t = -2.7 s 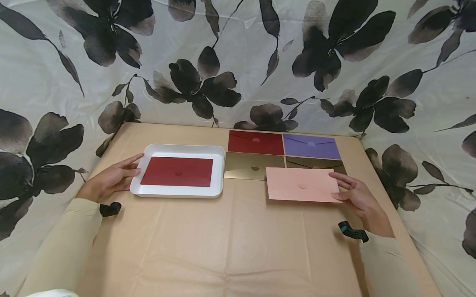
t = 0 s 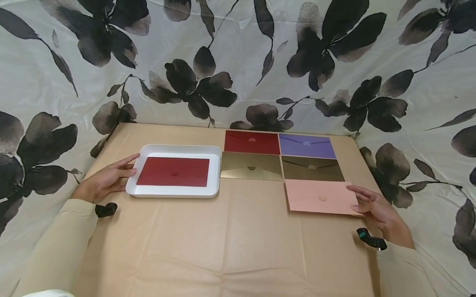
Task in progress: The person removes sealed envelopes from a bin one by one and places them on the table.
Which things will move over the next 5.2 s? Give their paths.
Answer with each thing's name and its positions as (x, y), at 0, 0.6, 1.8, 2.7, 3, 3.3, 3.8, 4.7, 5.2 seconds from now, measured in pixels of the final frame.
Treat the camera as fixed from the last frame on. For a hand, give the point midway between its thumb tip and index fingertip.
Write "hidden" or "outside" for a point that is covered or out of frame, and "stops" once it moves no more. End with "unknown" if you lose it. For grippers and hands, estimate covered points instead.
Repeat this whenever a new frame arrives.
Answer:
right hand: (349, 196) (348, 198) (347, 200) (351, 200) (352, 201) (351, 201) (351, 201) (352, 198) (337, 190)

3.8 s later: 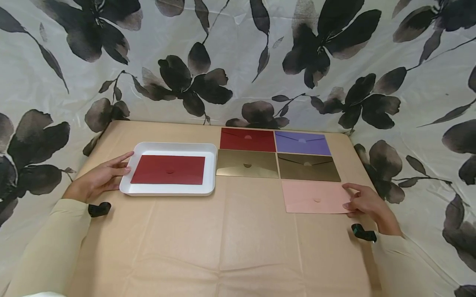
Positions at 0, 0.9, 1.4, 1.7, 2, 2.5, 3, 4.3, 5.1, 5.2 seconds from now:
right hand: (345, 197) (346, 194) (332, 186) (322, 184) (314, 180) (303, 176) (291, 174) (257, 170) (238, 168) (235, 168)

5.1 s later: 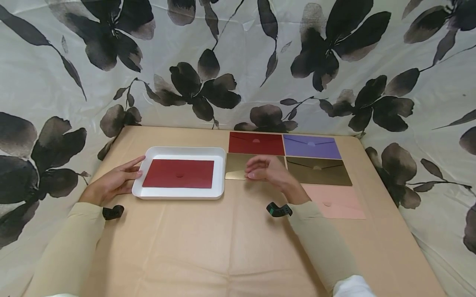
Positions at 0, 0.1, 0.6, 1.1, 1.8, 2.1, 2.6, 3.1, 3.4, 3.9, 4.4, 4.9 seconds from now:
dark red envelope: (179, 174) (179, 174) (179, 174) (179, 174) (179, 174) (179, 173) (178, 171) (178, 170) (178, 171) (186, 169) (191, 169) (197, 171)
right hand: (246, 172) (244, 171) (230, 171) (216, 169) (206, 161) (205, 160) (206, 161) (199, 165) (201, 165) (211, 165) (218, 164) (225, 166)

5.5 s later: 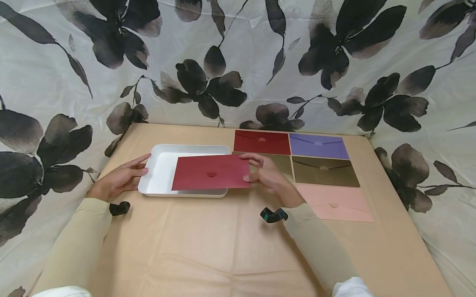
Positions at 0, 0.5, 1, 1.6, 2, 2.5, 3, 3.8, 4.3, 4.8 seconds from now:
dark red envelope: (212, 172) (222, 174) (232, 178) (242, 180) (248, 182) (255, 183) (261, 184) (267, 187) (266, 189) (265, 192)
right hand: (240, 168) (250, 170) (260, 174) (270, 177) (276, 179) (283, 180) (288, 183) (295, 186) (294, 187) (292, 190)

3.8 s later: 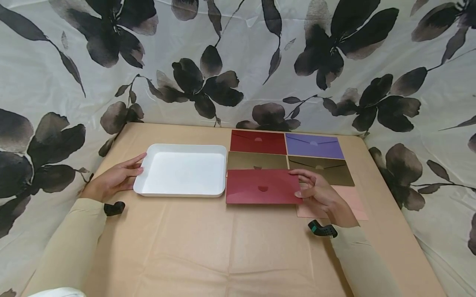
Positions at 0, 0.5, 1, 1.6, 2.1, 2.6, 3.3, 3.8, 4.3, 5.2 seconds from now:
dark red envelope: (263, 186) (263, 188) (262, 192) (260, 194) stops
right hand: (291, 185) (290, 187) (289, 190) (287, 192) (287, 193) (286, 193) stops

